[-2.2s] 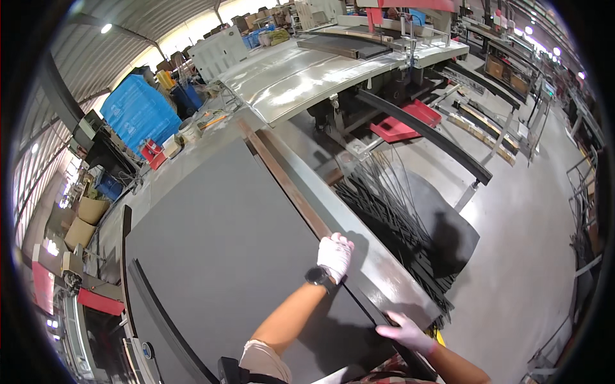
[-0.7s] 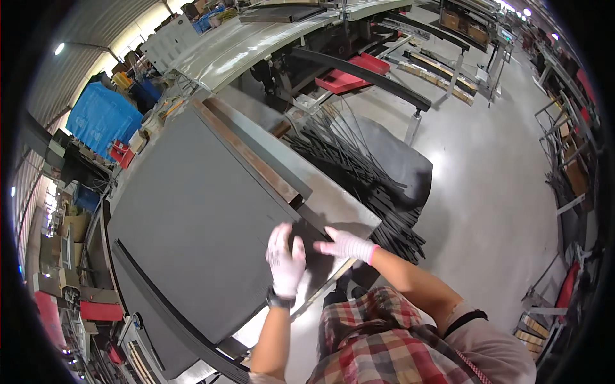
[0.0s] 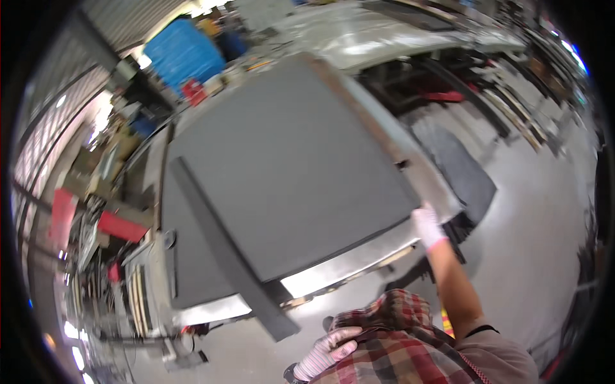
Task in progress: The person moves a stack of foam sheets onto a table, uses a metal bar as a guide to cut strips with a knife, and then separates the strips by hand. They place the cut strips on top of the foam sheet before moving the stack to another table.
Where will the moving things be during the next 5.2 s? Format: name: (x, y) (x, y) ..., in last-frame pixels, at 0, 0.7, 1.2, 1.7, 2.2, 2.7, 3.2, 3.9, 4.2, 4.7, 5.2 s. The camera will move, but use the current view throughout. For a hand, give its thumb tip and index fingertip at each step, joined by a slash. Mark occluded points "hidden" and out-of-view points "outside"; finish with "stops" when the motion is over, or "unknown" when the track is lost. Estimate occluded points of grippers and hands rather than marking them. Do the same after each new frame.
bundle of dark foam strips: (231, 257) (197, 242) (204, 207) (203, 206) (194, 227) (176, 281) (150, 346) (189, 315) (180, 287) (180, 259) (173, 244)
rusty square metal bar: (161, 178) (161, 178) (161, 178) (155, 196) stops
left hand: (354, 345)/(359, 332) (186, 333)/(187, 323) (170, 246)/(160, 236) (161, 229)/(149, 219) (183, 277)/(185, 268) (193, 290)/(204, 301) (146, 275)/(154, 279) (192, 274)/(194, 266) (183, 251)/(188, 246) (184, 264)/(186, 257) (187, 264)/(188, 256)
right hand: (413, 211)/(413, 210) (229, 262)/(236, 236) (255, 260)/(257, 235) (239, 272)/(245, 243) (222, 319)/(232, 297) (192, 362)/(204, 349) outside outside (200, 371)/(214, 362) (196, 368)/(207, 360) (185, 338)/(199, 334)

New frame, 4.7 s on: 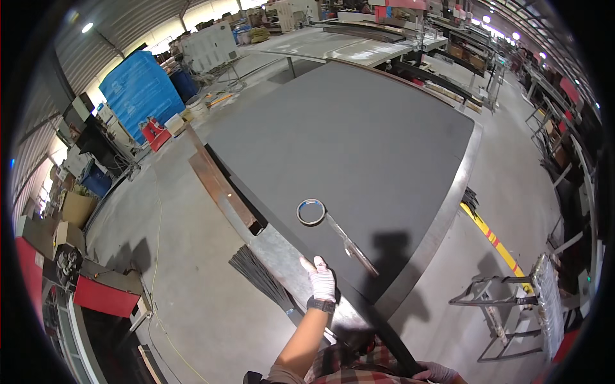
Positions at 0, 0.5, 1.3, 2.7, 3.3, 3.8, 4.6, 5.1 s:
bundle of dark foam strips: (309, 252) (285, 240) (281, 233) (262, 192) (262, 192) hidden hidden hidden
rusty square metal bar: (226, 192) (226, 192) (290, 269) (255, 223) stops
long brown metal bar: hidden hidden hidden hidden hidden hidden (261, 152) (249, 128)
left hand: (316, 258)/(298, 259) (318, 259)/(299, 258) (355, 323)/(330, 311) (165, 283)/(167, 283) (161, 201)/(163, 202) (189, 155)/(191, 155) (269, 122)/(271, 127) (252, 126)/(248, 126)
right hand: (409, 378)/(400, 365) (386, 346)/(383, 336) (363, 298)/(374, 287) (235, 212)/(240, 205) (173, 164)/(177, 165) (261, 176)/(265, 184) (254, 146)/(256, 156) (185, 148)/(190, 152)

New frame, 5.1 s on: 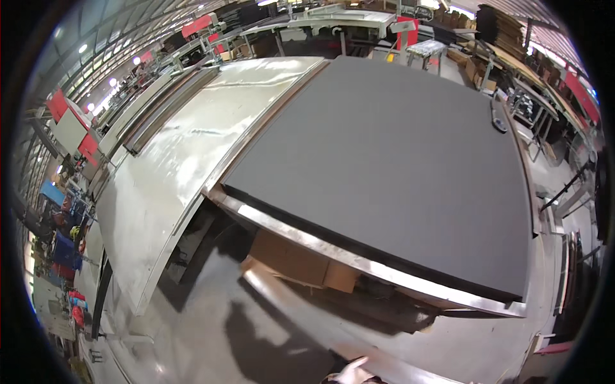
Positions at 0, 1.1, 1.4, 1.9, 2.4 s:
long brown metal bar: (360, 353) (373, 259) (374, 263) (400, 260) (373, 254)
left hand: (352, 351)/(360, 356) (227, 203)/(220, 194) (239, 186)/(237, 182) (225, 177)/(226, 181) (215, 184)/(221, 181)
right hand: outside/(473, 381) (521, 300)/(516, 300) (517, 303)/(514, 305) (504, 288)/(500, 297) (535, 295)/(537, 297)

